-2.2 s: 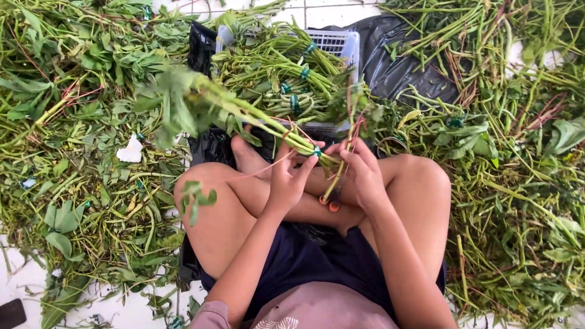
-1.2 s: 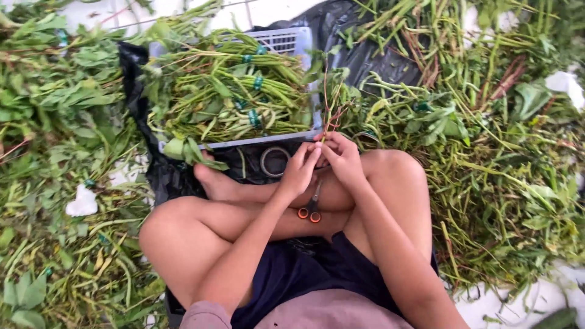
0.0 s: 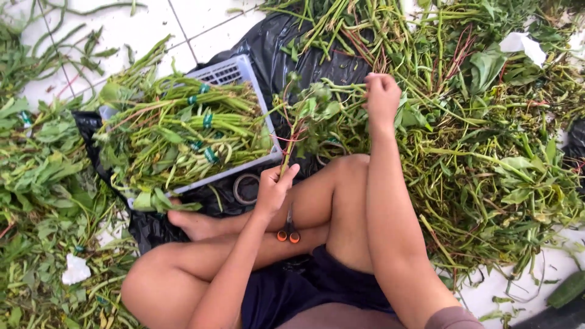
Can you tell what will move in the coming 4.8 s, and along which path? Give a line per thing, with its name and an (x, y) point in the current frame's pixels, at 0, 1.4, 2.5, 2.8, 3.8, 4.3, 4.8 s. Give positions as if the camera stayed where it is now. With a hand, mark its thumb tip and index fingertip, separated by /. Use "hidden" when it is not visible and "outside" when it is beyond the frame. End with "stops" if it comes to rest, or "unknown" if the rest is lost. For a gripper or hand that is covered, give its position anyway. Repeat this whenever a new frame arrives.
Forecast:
bunch of red-stemmed leafy greens: (294, 135) (377, 53) (276, 115) (265, 152) (360, 134) (339, 142) (258, 195)
left hand: (297, 166)/(287, 188) (373, 75)/(362, 78) (277, 154)/(288, 148) (280, 195)/(283, 192) (380, 165)/(387, 145) (306, 141)/(309, 141) (261, 212)/(277, 195)
right hand: (371, 77)/(365, 79) (368, 99)/(373, 101) (310, 130)/(293, 133) (255, 190)/(256, 177) (335, 159)/(331, 158) (329, 159)/(322, 169) (267, 216)/(277, 239)

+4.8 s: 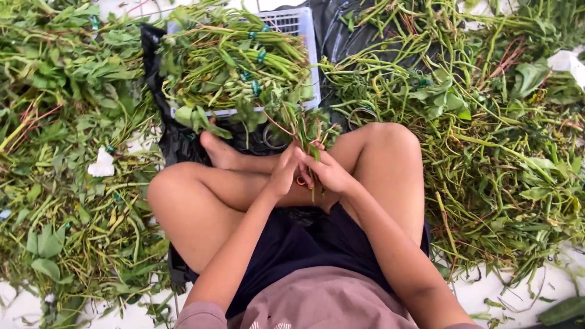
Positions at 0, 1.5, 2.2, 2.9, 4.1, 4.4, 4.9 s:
bunch of red-stemmed leafy greens: (300, 133) (268, 136) (267, 139) (270, 140) (233, 131) (230, 134) (235, 130)
roll of green tape: (275, 135) (275, 135) (275, 135) (275, 135) (275, 135) (286, 126) (286, 128)
left hand: (299, 146)/(313, 142) (283, 153)/(282, 150) (279, 156)/(281, 156) (278, 150)/(280, 149) (253, 148)/(249, 139) (257, 149)/(254, 142) (260, 151)/(258, 150)
right hand: (302, 153)/(304, 178) (296, 166)/(291, 173) (295, 163)/(290, 163) (285, 179)/(286, 180) (281, 154)/(281, 144) (283, 140)/(286, 139) (286, 134)/(292, 133)

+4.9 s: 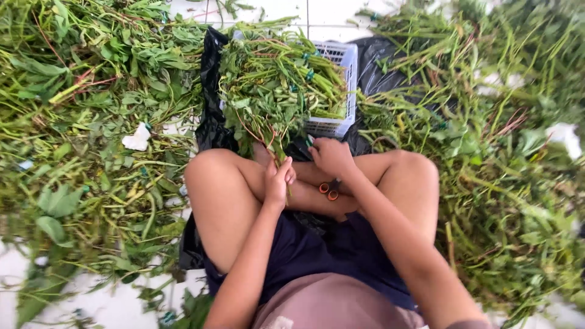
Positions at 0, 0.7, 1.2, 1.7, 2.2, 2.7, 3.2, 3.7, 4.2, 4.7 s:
bunch of red-stemmed leafy greens: (271, 137) (286, 135) (281, 137) (283, 138) (282, 138) (289, 139) (294, 137) (296, 140) (300, 142) (304, 143)
roll of green tape: (314, 145) (314, 174) (310, 161) (311, 165) (313, 165) (318, 169) (321, 169) (325, 171) stops
left hand: (289, 159)/(287, 159) (310, 157)/(301, 165) (294, 150)/(296, 161) (295, 154)/(297, 162) (296, 154)/(297, 165) (303, 158)/(300, 169) (310, 165)/(303, 168) (314, 167)/(305, 172) (320, 172)/(309, 171) (320, 172)/(310, 175)
right hand: (313, 150)/(317, 151) (329, 184)/(323, 169) (329, 182)/(332, 160) (324, 178)/(327, 176) (324, 184)/(329, 157) (327, 173)/(326, 158) (338, 170)/(329, 159) (338, 170)/(330, 170) (332, 173)/(331, 170) (339, 169)/(332, 166)

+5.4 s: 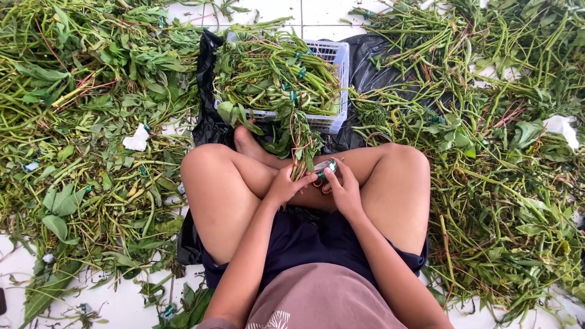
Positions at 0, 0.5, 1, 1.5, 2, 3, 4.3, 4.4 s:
roll of green tape: (324, 169) (323, 170) (324, 168) (316, 169) (314, 170) (314, 194) stops
left hand: (318, 176)/(307, 178) (319, 175)/(306, 173) (316, 173)/(307, 171) (310, 170)/(305, 167) (309, 169)/(305, 166) (319, 175)/(315, 171) (319, 172)/(314, 175) (319, 173)/(314, 176)
right hand: (326, 171)/(331, 161) (320, 176)/(332, 165) (339, 168)/(333, 165) (337, 169)/(325, 163) (321, 179)/(323, 168) (320, 178)/(325, 178) stops

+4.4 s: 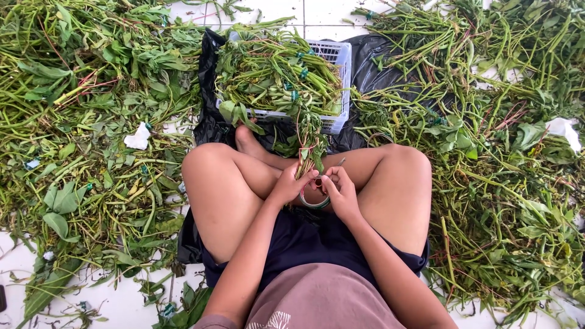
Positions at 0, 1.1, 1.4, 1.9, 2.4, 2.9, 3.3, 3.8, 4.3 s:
left hand: (321, 172)/(316, 176) (316, 166)/(311, 170) (315, 167)/(310, 169) (318, 171)/(312, 172) (313, 170)/(308, 170) (312, 170)/(307, 169) (313, 173)/(308, 171) (315, 171)/(309, 170) (312, 164)/(308, 168)
right hand: (325, 176)/(325, 175) (332, 174)/(323, 171) (329, 176)/(323, 171) (326, 180)/(324, 178) (328, 178)/(323, 175) (327, 180)/(324, 176) (325, 182)/(322, 183) (329, 180)/(328, 184) (345, 175)/(343, 181)

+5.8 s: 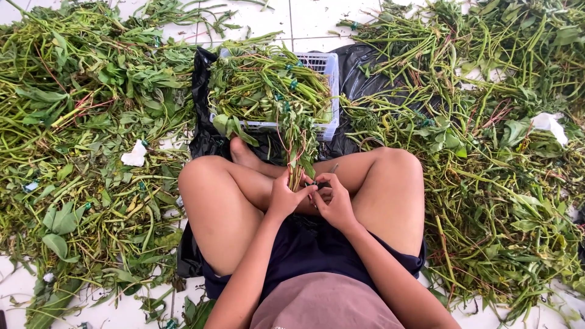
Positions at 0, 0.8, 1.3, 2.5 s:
bunch of red-stemmed leafy greens: (296, 148) (283, 148) (280, 146) (294, 145)
left hand: (319, 189)/(306, 180) (309, 177)/(294, 173) (305, 176)/(290, 172) (294, 175)/(301, 166)

